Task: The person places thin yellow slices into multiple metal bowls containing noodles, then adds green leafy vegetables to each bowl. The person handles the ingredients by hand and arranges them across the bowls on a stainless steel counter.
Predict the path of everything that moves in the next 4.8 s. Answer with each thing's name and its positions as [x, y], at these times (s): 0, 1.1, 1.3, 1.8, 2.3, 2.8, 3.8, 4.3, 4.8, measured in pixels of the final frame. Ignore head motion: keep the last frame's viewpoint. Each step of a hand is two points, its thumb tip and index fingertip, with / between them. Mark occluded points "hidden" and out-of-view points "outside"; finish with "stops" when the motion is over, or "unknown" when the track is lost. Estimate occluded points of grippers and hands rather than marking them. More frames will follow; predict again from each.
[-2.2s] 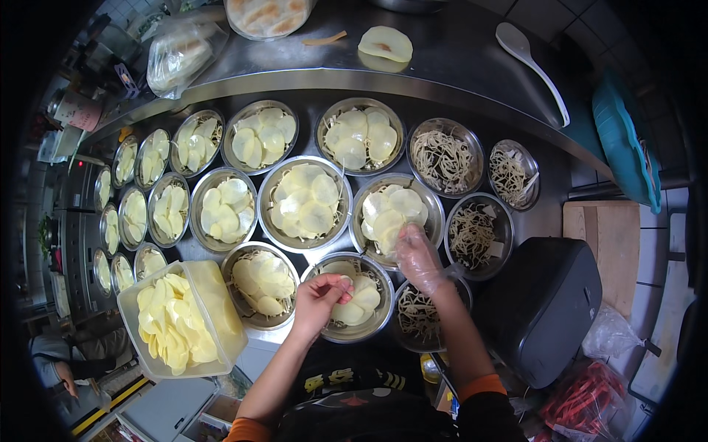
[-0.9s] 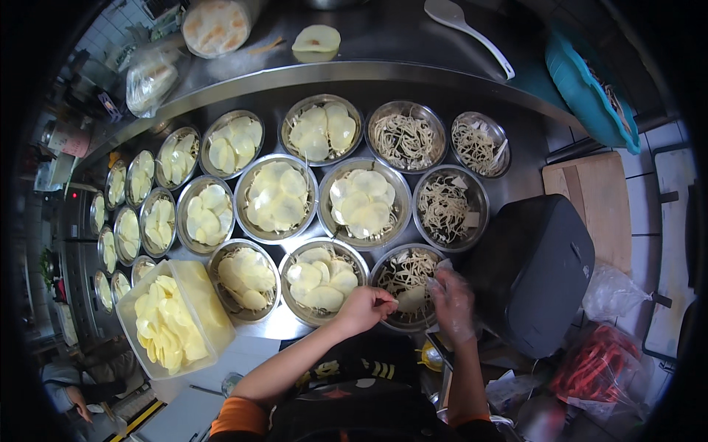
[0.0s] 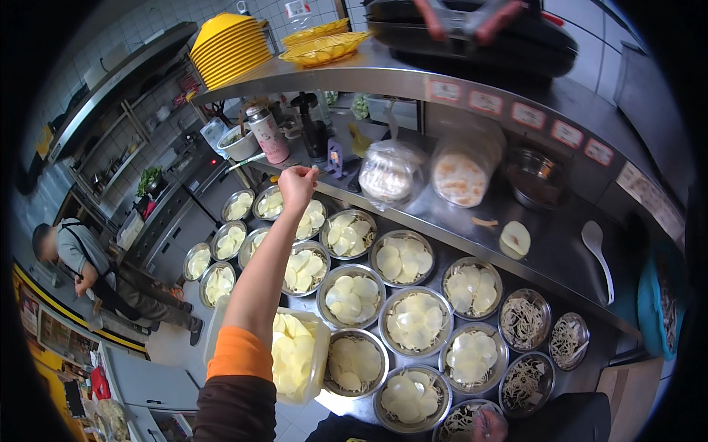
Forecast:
stack of thin yellow potato slices: hidden [300, 360] [295, 361] [270, 331] [376, 385] [427, 405] [447, 409] [434, 410] [420, 400]
left hand: [317, 170]/[314, 175] [317, 368]/[319, 344] [313, 372]/[309, 354] [257, 327]/[252, 319] [363, 383]/[374, 365] [432, 404]/[441, 398] [447, 412]/[446, 400] [441, 414]/[444, 405] [431, 402]/[430, 392]
right hand: [481, 419]/[483, 412] [418, 401]/[420, 392] [420, 412]/[423, 404] [425, 414]/[427, 405] [393, 397]/[410, 382] [478, 423]/[479, 424] [474, 439]/[490, 433] [469, 428]/[471, 429] [468, 434]/[467, 438]

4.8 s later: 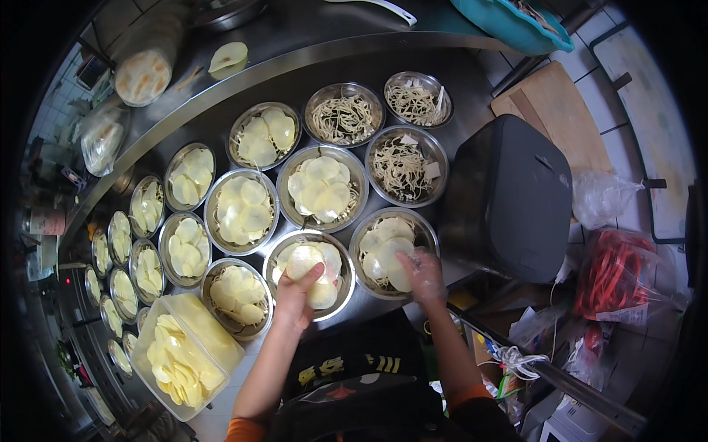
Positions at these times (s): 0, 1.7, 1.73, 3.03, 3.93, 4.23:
stack of thin yellow potato slices: [312, 273] [381, 296] [375, 302] [334, 270] [355, 276] [356, 274]
thin yellow potato slice: hidden [404, 277] [410, 276] [398, 261] hidden hidden
left hand: [321, 265]/[315, 256] [391, 290]/[390, 278] [387, 287]/[388, 276] [327, 259]/[331, 251] [352, 278]/[353, 260] [362, 277]/[366, 252]
right hand: [402, 257]/[409, 260] [410, 279]/[408, 276] [412, 277]/[412, 272] [420, 257]/[423, 248] [410, 273]/[410, 270] [401, 262]/[400, 255]

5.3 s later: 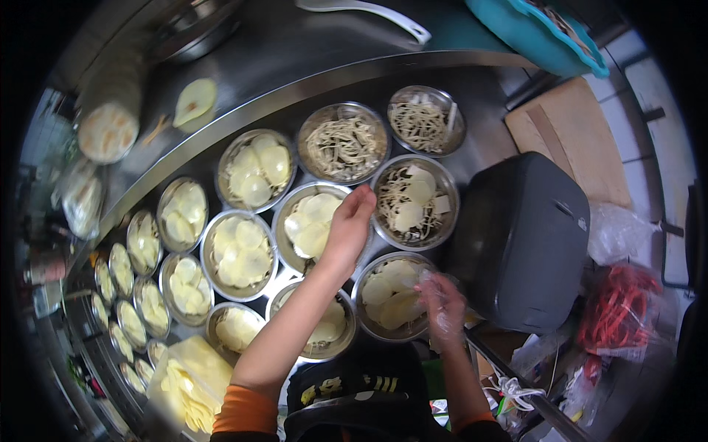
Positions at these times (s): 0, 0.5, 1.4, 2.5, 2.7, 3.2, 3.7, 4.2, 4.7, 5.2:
stack of thin yellow potato slices: hidden hidden [223, 386] [326, 280] [352, 263] [379, 221] [354, 241] [384, 238] [389, 227] [387, 235]
left hand: [370, 197]/[372, 191] [184, 400]/[163, 393] [234, 396]/[219, 379] [307, 283]/[302, 258] [347, 237]/[359, 214] [374, 205]/[377, 204] [351, 227]/[355, 224] [386, 230]/[388, 220] [383, 223]/[397, 204] [387, 230]/[393, 217]
right hand: [424, 283]/[422, 278] [370, 298]/[369, 297] [351, 317]/[351, 316] [331, 303]/[339, 283] [366, 282]/[373, 258] [402, 215]/[400, 218] [403, 222]/[402, 224] [416, 257]/[421, 253] [408, 288]/[410, 282] [404, 263]/[405, 259]

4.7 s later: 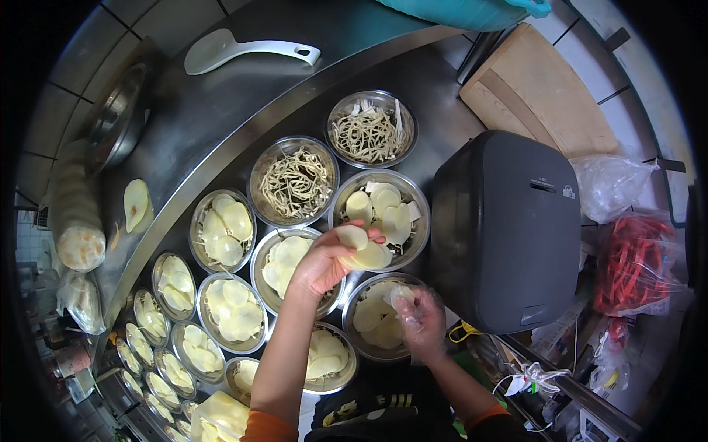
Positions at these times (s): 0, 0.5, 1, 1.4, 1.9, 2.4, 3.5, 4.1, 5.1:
stack of thin yellow potato slices: [363, 249] [365, 256] [290, 199] [279, 218] [274, 169] hidden hidden hidden hidden
stack of thin yellow potato slices: hidden hidden hidden hidden hidden hidden outside outside [285, 351]
left hand: [355, 248]/[366, 223] [364, 251]/[368, 235] [287, 201]/[286, 191] [286, 216]/[277, 204] [285, 176]/[281, 176] [286, 370]/[279, 355] outside outside [271, 361]/[276, 315]
right hand: [398, 304]/[400, 297] [388, 279]/[389, 275] [312, 197]/[323, 190] [330, 182]/[331, 165] [349, 163]/[355, 156] [360, 206]/[357, 208] [325, 307]/[325, 299] [322, 316]/[324, 310] [292, 336]/[294, 332]

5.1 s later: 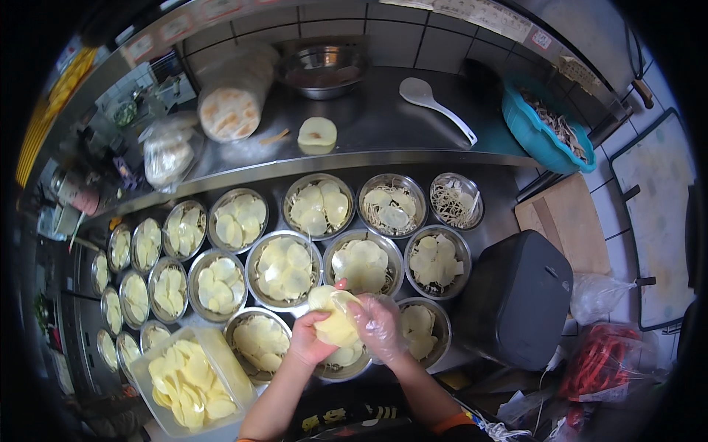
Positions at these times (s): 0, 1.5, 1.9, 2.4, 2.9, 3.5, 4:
stack of thin yellow potato slices: [335, 315] [357, 254] [364, 262] [362, 250] [358, 262] [362, 263] [370, 263]
left hand: [323, 315]/[342, 285] [355, 250]/[361, 237] [364, 260]/[368, 246] [365, 250]/[360, 239] [360, 252]/[363, 244] [354, 256]/[364, 244] [374, 264]/[372, 250]
right hand: [350, 305]/[353, 303] [406, 206]/[407, 206] [397, 194]/[401, 193] [387, 232]/[384, 233] [404, 208]/[403, 201] [411, 207]/[410, 204] [385, 253]/[384, 247]

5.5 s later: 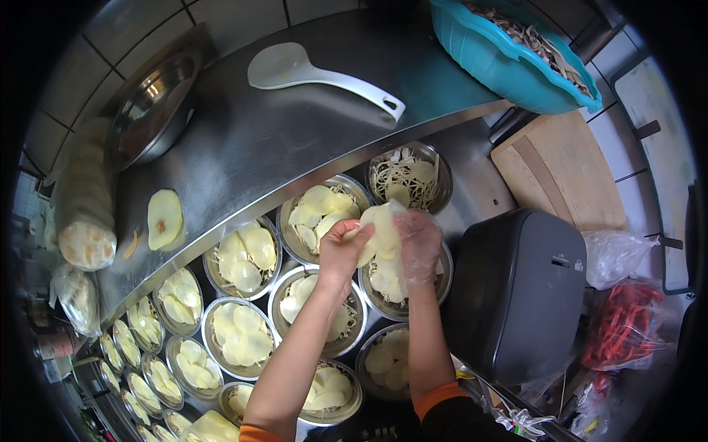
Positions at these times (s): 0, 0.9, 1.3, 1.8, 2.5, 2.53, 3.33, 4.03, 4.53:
stack of thin yellow potato slices: [378, 230] [405, 178] stops
small stack of thin yellow potato slices: hidden hidden hidden [213, 433] [232, 426] [231, 422] [306, 280] [306, 265] [306, 290]
thin yellow potato slice: hidden hidden hidden hidden [269, 411] [279, 394] hidden hidden hidden
left hand: [369, 229]/[368, 224] [286, 417]/[276, 408] outside outside/[210, 432] [228, 436]/[233, 424] [224, 430]/[232, 415] [316, 275]/[305, 264] [303, 265]/[316, 256] [307, 294]/[313, 282]
right hand: [395, 220]/[400, 216] [400, 218]/[407, 208] [362, 274]/[364, 270] [339, 313]/[338, 309] [285, 418]/[279, 406] [298, 398]/[294, 386] [365, 249]/[366, 242] [403, 222]/[400, 218] [408, 213]/[407, 202]

